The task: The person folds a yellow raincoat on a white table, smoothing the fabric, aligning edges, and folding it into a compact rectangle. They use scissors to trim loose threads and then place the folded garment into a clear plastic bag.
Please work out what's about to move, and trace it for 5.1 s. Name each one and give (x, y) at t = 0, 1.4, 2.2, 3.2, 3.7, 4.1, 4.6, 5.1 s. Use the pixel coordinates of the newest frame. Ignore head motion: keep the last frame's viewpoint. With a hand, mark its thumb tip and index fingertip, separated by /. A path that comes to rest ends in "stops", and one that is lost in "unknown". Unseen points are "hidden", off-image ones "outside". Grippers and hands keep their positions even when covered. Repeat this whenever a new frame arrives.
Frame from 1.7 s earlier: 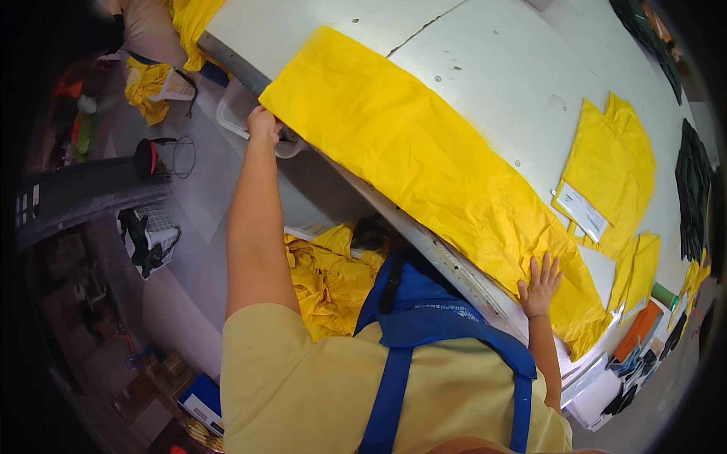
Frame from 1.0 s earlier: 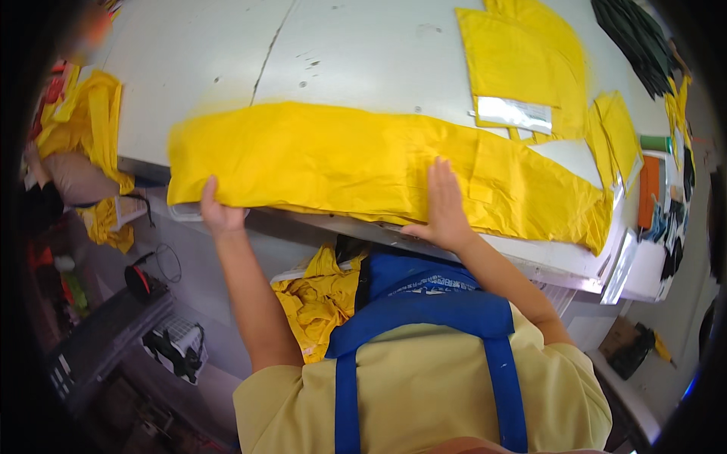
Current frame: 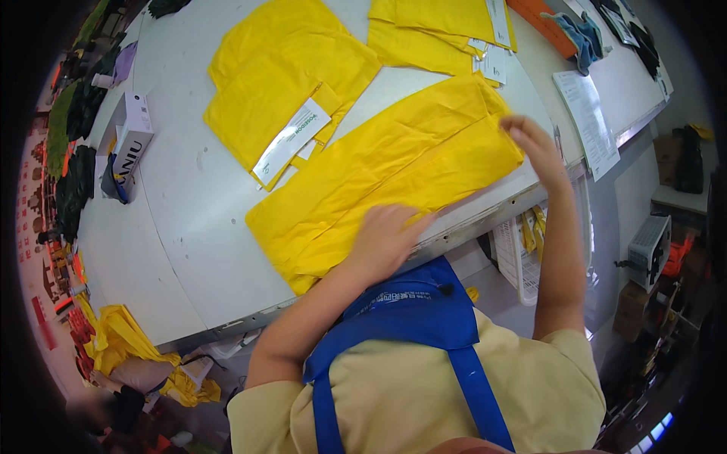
yellow rain garment: (386, 176) (379, 177) (389, 188) (372, 182) (369, 187) (362, 190) stops
left hand: (413, 243)/(431, 217) (329, 233)/(316, 210) (407, 147)/(411, 136) (300, 223)/(280, 200) (309, 222)/(287, 200) (254, 197)/(253, 197) (249, 195)/(241, 186) (263, 241)/(264, 231)
right hand: (512, 129)/(502, 123) (522, 136)/(519, 137) (497, 124)/(502, 126) (490, 112)/(494, 102) (452, 123)/(461, 97) (452, 122)/(461, 97) (453, 121)/(462, 96) (358, 179)/(363, 149)

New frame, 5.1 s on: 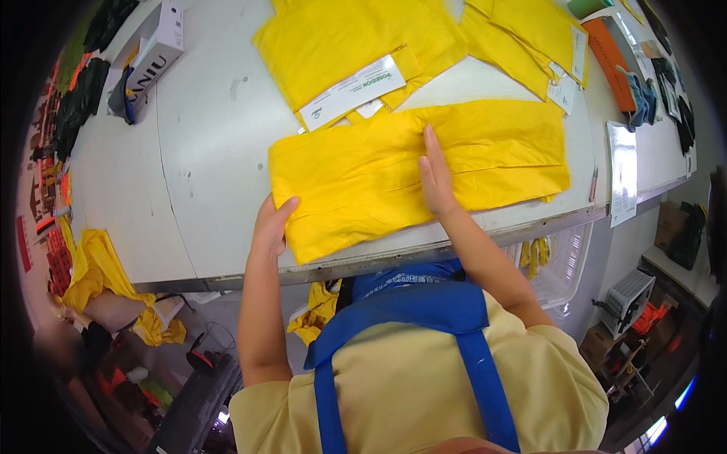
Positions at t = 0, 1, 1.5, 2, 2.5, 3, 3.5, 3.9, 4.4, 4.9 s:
yellow rain garment: (415, 173) (489, 151) (470, 155) (465, 165) (447, 173) (468, 171) (470, 171) (431, 147) (427, 152) (399, 232)
yellow zippered pouch: (329, 66) (329, 66) (329, 66) (329, 66) (329, 66) (329, 66) (342, 64) (337, 191) (308, 193) (293, 207)
left hand: (293, 197)/(293, 184) (441, 208)/(439, 168) (401, 172)/(389, 143) (451, 199)/(428, 182) (462, 212)/(457, 201) (404, 198)/(409, 190) (331, 102)/(321, 97) (349, 244)/(333, 229) (365, 235)/(358, 218) (336, 239)/(343, 215)
right hand: (420, 159)/(429, 129) (443, 159)/(437, 146) (516, 159)/(529, 134) (507, 159)/(490, 147) (492, 187)/(487, 156) (489, 218)/(505, 164) (493, 217)/(506, 166) (455, 187)/(468, 133) (452, 189)/(464, 137) (458, 227)/(416, 194)

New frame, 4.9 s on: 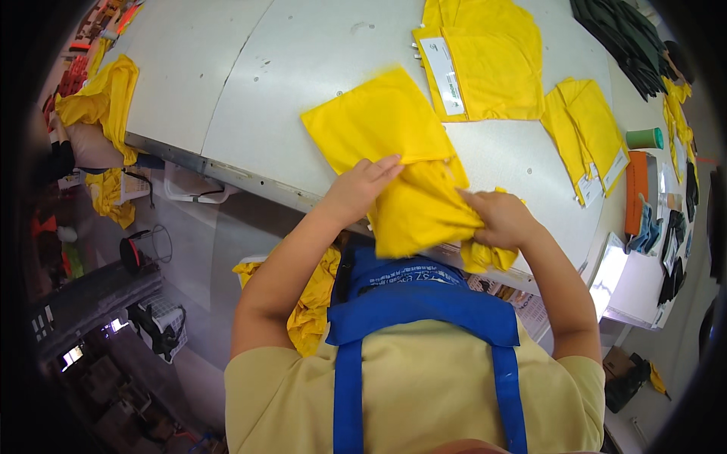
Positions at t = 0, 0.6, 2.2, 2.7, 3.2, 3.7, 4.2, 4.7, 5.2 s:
yellow rain garment: (429, 210) (455, 227) (462, 205) (458, 211) (444, 221) (434, 225) (431, 227) (363, 181) (411, 191)
yellow zippered pouch: (381, 125) (413, 114) (468, 135) (456, 138) (453, 142) (436, 144) (439, 152) (433, 174) (446, 215)
left hand: (376, 185)/(397, 167) (441, 218)/(462, 194) (444, 202)/(432, 188) (453, 202)/(430, 173) (431, 204)/(437, 180) (426, 216)/(424, 181) (416, 213)/(406, 188) (348, 148)/(346, 141) (397, 166)/(401, 173)
right hand: (479, 231)/(461, 187) (454, 192)/(461, 162) (472, 163)/(482, 141) (473, 160)/(481, 142) (438, 173)/(441, 147) (404, 158)/(408, 132) (428, 190)/(435, 163) (385, 224)/(381, 203) (435, 165)/(441, 146)

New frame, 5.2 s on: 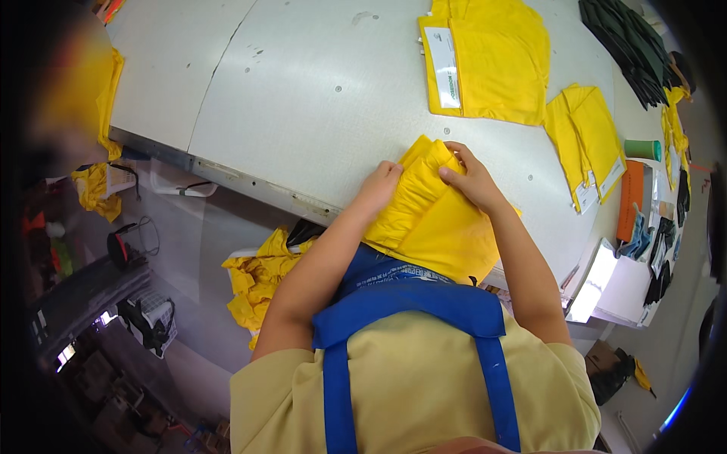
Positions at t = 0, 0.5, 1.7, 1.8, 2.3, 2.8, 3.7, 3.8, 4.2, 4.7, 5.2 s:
yellow rain garment: (411, 195) (429, 207) (421, 210) (415, 214) (414, 215) (407, 215) (401, 213) (401, 214) (399, 212) (400, 206) (402, 212)
yellow zippered pouch: (449, 225) (461, 234) (462, 238) (459, 239) (456, 227) (452, 224) (447, 222) (447, 223) (450, 224) (444, 218) (448, 223)
left hand: (397, 168)/(400, 174) (419, 188)/(422, 181) (410, 178)/(408, 170) (409, 167)/(407, 159) (424, 161)/(420, 156) (415, 164)/(413, 155) (424, 151)/(427, 149) (425, 152)/(428, 150) (435, 154)/(437, 152) (315, 125)/(310, 115) (405, 155)/(401, 153)
right hand: (439, 171)/(444, 150) (456, 191)/(460, 166) (447, 180)/(446, 166) (438, 183)/(436, 166) (439, 166)/(446, 153) (436, 162)/(444, 154) (443, 158)/(441, 152) (444, 158)/(442, 154) (445, 156)/(441, 155) (441, 156)/(439, 151) (427, 160)/(429, 155)

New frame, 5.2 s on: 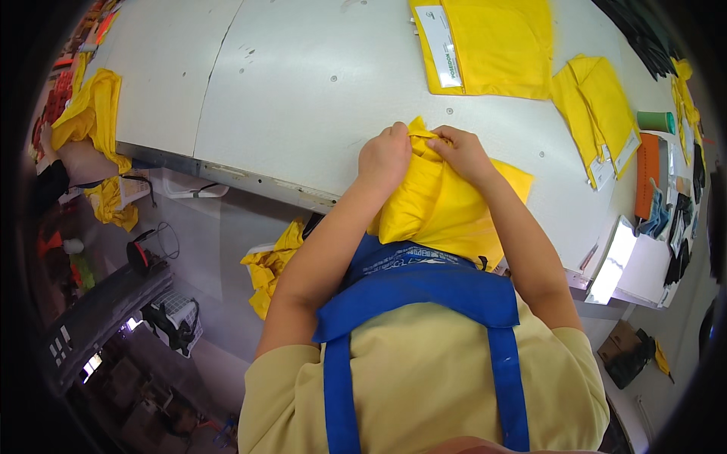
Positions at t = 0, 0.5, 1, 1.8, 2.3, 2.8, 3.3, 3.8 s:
yellow rain garment: (409, 199) (416, 200) (434, 160) hidden hidden hidden (434, 165) (433, 164)
yellow zippered pouch: (457, 207) (460, 208) (475, 186) (470, 185) (469, 184) (472, 187) (467, 188) (466, 184)
left hand: (407, 140)/(402, 139) (391, 192)/(382, 190) (405, 207)/(395, 191) (408, 183)/(400, 163) (432, 171)/(427, 165) (429, 166)/(426, 162) (410, 205)/(409, 196) (408, 223)/(402, 218)
right hand: (430, 143)/(433, 138) (446, 147)/(453, 131) (412, 205)/(408, 194) (414, 207)/(422, 160) (441, 186)/(441, 162) (418, 241)/(412, 235) (429, 226)/(426, 222) (427, 222)/(429, 218)

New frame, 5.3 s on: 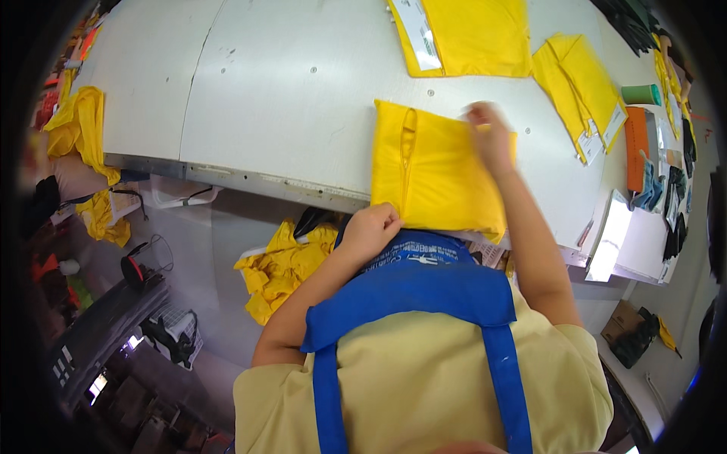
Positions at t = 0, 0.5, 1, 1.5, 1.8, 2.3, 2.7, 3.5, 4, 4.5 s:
yellow zippered pouch: (443, 170) (446, 171) (445, 172) (439, 162) (437, 161) (437, 163) (437, 163) (438, 175) (448, 186) (450, 181)
small thread snips: (585, 233) (591, 228) (513, 160) (402, 216) (401, 216) (402, 217) (403, 222) (532, 131) stops
left hand: (397, 219)/(390, 219) (391, 217)/(385, 208) (386, 217)/(383, 215) (390, 221)/(386, 220) (389, 222)/(387, 221) (392, 223)/(389, 223) (390, 223)/(387, 223) (381, 138)/(379, 135) (410, 157)/(384, 138) (398, 153)/(383, 143)
right hand: (478, 120)/(481, 111) (590, 226)/(592, 233) (514, 172)/(507, 157) (414, 214)/(415, 205) (414, 214)/(416, 206) (414, 214)/(412, 206) (415, 219)/(416, 212) (429, 121)/(434, 105) (427, 158)/(433, 138) (431, 170)/(427, 165)

